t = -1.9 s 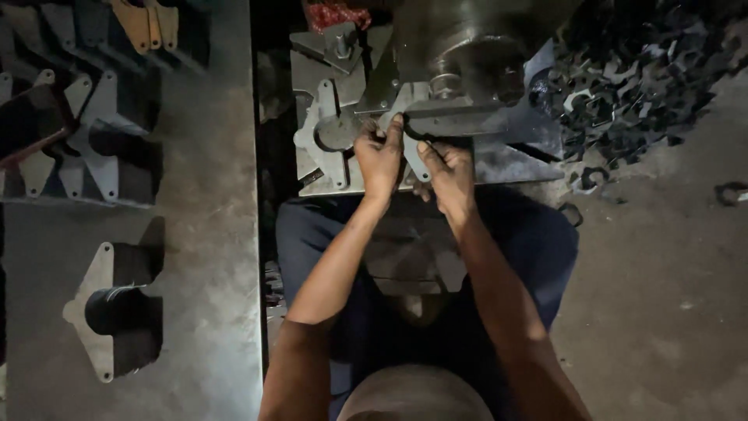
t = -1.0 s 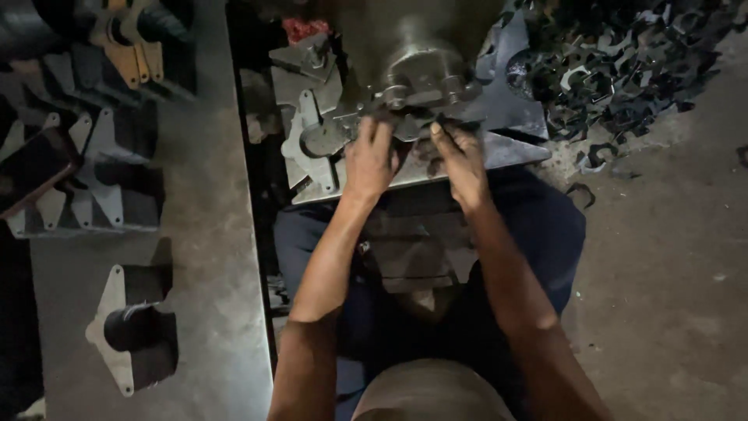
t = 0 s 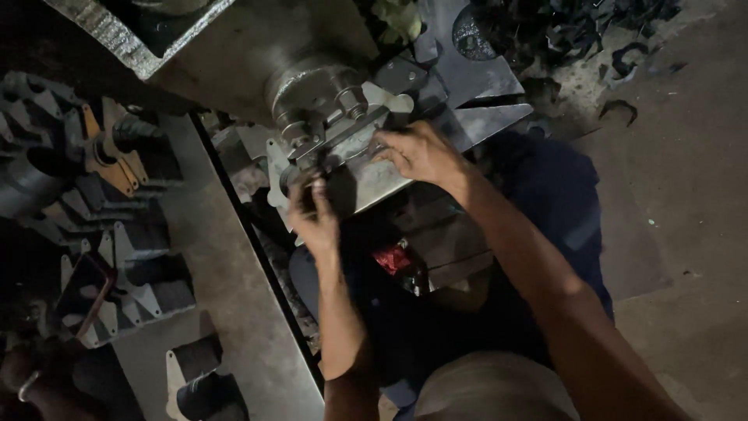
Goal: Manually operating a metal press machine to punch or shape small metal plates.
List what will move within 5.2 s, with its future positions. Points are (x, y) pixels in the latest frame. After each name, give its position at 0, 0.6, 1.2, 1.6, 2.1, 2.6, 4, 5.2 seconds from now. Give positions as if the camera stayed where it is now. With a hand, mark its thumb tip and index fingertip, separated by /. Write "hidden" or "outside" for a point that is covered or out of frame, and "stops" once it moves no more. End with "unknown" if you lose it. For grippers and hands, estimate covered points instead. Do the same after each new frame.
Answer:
flat grey notched metal plate: (376, 103) (380, 120) hidden hidden hidden hidden hidden hidden
flat grey notched metal plate: (276, 175) (276, 185) (337, 172) (347, 153) (347, 148) (373, 133) (374, 121) hidden
flat grey notched metal plate: hidden hidden (263, 196) (263, 196) (263, 196) (263, 196) (279, 180) (334, 158)
left hand: (318, 181)/(315, 172) (277, 194)/(264, 196) (336, 179)/(335, 183) (342, 139)/(349, 154) (348, 164)/(351, 171) (364, 153)/(350, 138) (280, 188)/(268, 203) (339, 141)/(343, 151)
right hand: (391, 147)/(374, 136) (380, 132)/(385, 89) (486, 65)/(474, 59) (374, 161)/(373, 171) (377, 150)/(379, 163) (414, 108)/(412, 126) (380, 141)/(382, 109) (373, 161)/(375, 176)

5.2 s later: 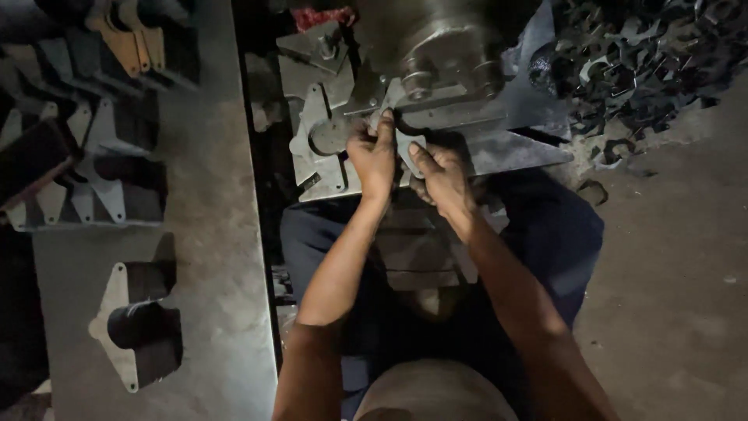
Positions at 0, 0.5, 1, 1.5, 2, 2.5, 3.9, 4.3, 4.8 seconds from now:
flat grey notched metal plate: (392, 124) (394, 125) (435, 123) (415, 128) (453, 115) (470, 97) (476, 89) (464, 105) (473, 119)
left hand: (386, 112)/(384, 123) (387, 141)/(384, 150) (414, 141)/(406, 117) (363, 137)/(361, 134) (401, 146)/(403, 127) (360, 143)/(361, 135) (322, 136)/(310, 134) (313, 141)/(292, 135) (302, 140)/(276, 138)
right hand: (413, 144)/(407, 160) (420, 138)/(415, 153) (466, 113)/(453, 127) (448, 127)/(436, 116) (426, 152)/(418, 141) (427, 141)/(420, 130) (422, 135)/(431, 125) (430, 123)/(461, 89) (483, 127)/(489, 117)

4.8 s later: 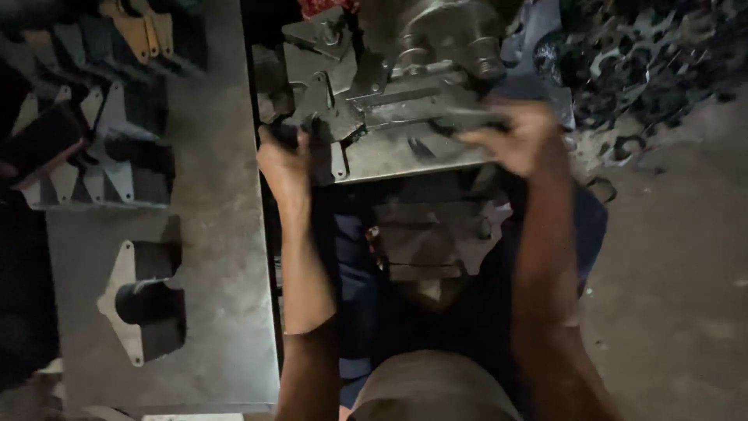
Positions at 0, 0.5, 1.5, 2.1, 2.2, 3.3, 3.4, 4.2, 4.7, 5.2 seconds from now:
flat grey notched metal plate: (313, 123) (387, 134) (396, 126) (402, 112) (394, 141) (440, 108) (435, 102) hidden hidden hidden
flat grey notched metal plate: hidden (305, 139) (305, 139) (305, 139) (305, 139) (305, 139) (305, 139) (313, 126) (378, 136) (384, 126)
left hand: (303, 134)/(278, 131) (387, 142)/(382, 151) (385, 143)/(382, 136) (385, 137)/(381, 125) (378, 135)/(376, 138) (389, 155)/(390, 148) (375, 152)/(374, 145) (305, 131)/(283, 127) (374, 143)/(375, 152) (378, 143)/(385, 145)
right hand: (484, 124)/(491, 114) (412, 161)/(406, 178) (415, 128)/(418, 144) (455, 120)/(442, 122) (453, 131)/(436, 121) (428, 140)/(427, 121) (428, 133)/(443, 100) (598, 97)/(570, 98) (400, 162)/(394, 178) (408, 134)/(414, 158)

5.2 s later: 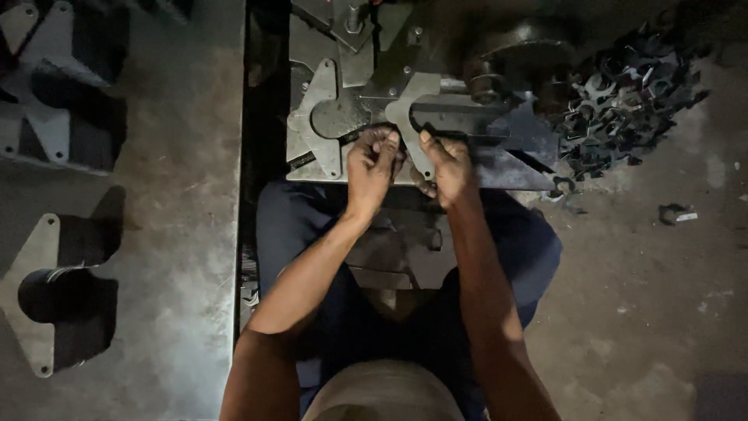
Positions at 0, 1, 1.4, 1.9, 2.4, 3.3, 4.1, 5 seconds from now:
flat grey notched metal plate: (401, 118) (434, 127) (402, 155) (468, 108) (430, 98) (485, 98) hidden hidden
flat grey notched metal plate: (304, 119) (304, 119) (304, 119) (304, 119) (304, 119) (290, 96) (403, 119) (404, 122)
left hand: (394, 134)/(398, 138) (412, 138)/(411, 112) (379, 133)/(377, 132) (415, 155)/(416, 144) (384, 139)/(383, 128) (293, 104)/(273, 95) (399, 122)/(391, 137) (398, 147)/(392, 136)
right hand: (425, 132)/(426, 158) (481, 130)/(452, 139) (455, 157)/(439, 159) (448, 145)/(449, 114) (431, 144)/(430, 123) (470, 115)/(480, 111) (421, 139)/(421, 159) (436, 132)/(429, 142)

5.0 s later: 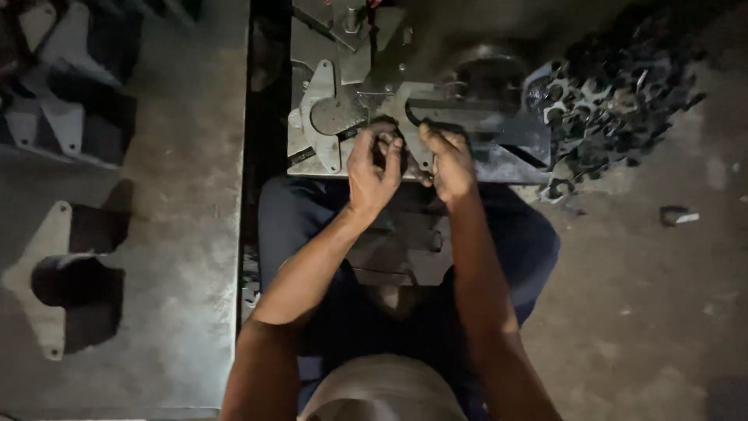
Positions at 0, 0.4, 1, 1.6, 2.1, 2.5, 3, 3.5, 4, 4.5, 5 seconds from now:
flat grey notched metal plate: (401, 117) (436, 117) (460, 112) (470, 109) (455, 103) (449, 101) (450, 97) (450, 101) (468, 104) hidden hidden
flat grey notched metal plate: (305, 117) (305, 117) (305, 117) (305, 117) (305, 117) (305, 117) (305, 117) (306, 106) (314, 108) (387, 121) (394, 127)
left hand: (395, 142)/(389, 130) (410, 129)/(417, 109) (397, 142)/(398, 131) (364, 134)/(362, 127) (359, 135)/(358, 131) (360, 137)/(358, 133) (324, 111)/(318, 105) (304, 120)/(275, 135) (309, 113)/(293, 110) (387, 124)/(379, 135) (392, 112)/(384, 130)
right hand: (433, 128)/(426, 138) (466, 126)/(445, 133) (441, 154)/(440, 136) (442, 157)/(442, 129) (427, 159)/(432, 131) (421, 161)/(426, 130) (427, 152)/(427, 120) (428, 148)/(436, 113) (482, 123)/(479, 113) (472, 137)/(448, 145) (419, 147)/(411, 162)

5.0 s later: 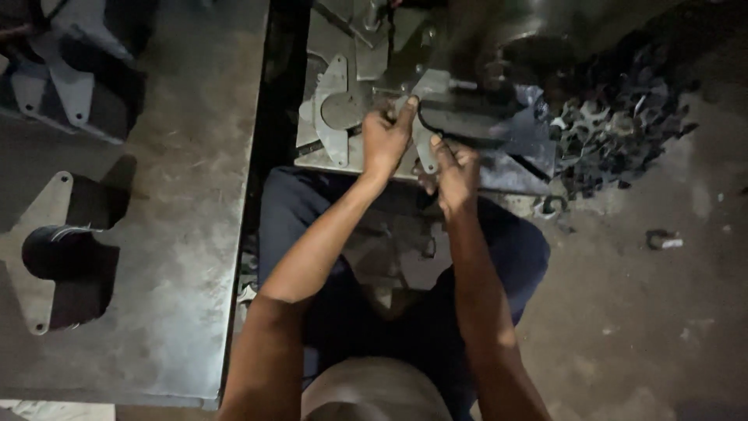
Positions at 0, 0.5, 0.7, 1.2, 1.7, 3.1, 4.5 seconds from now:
flat grey notched metal plate: (414, 116) (436, 120) (441, 121) (429, 127) (458, 111) hidden hidden
flat grey notched metal plate: (316, 111) (316, 111) (316, 111) (316, 111) (316, 111) (383, 142) (432, 136)
left hand: (413, 100)/(404, 118) (410, 154)/(411, 134) (417, 143)/(424, 117) (411, 137)/(418, 123) (391, 155)/(395, 149) (376, 137)/(363, 136) (405, 156)/(406, 136)
right hand: (436, 136)/(427, 151) (470, 129)/(442, 137) (487, 134)/(450, 144) (448, 170)/(438, 167) (440, 151)/(436, 138) (515, 158)/(487, 160) (467, 134)/(434, 143)

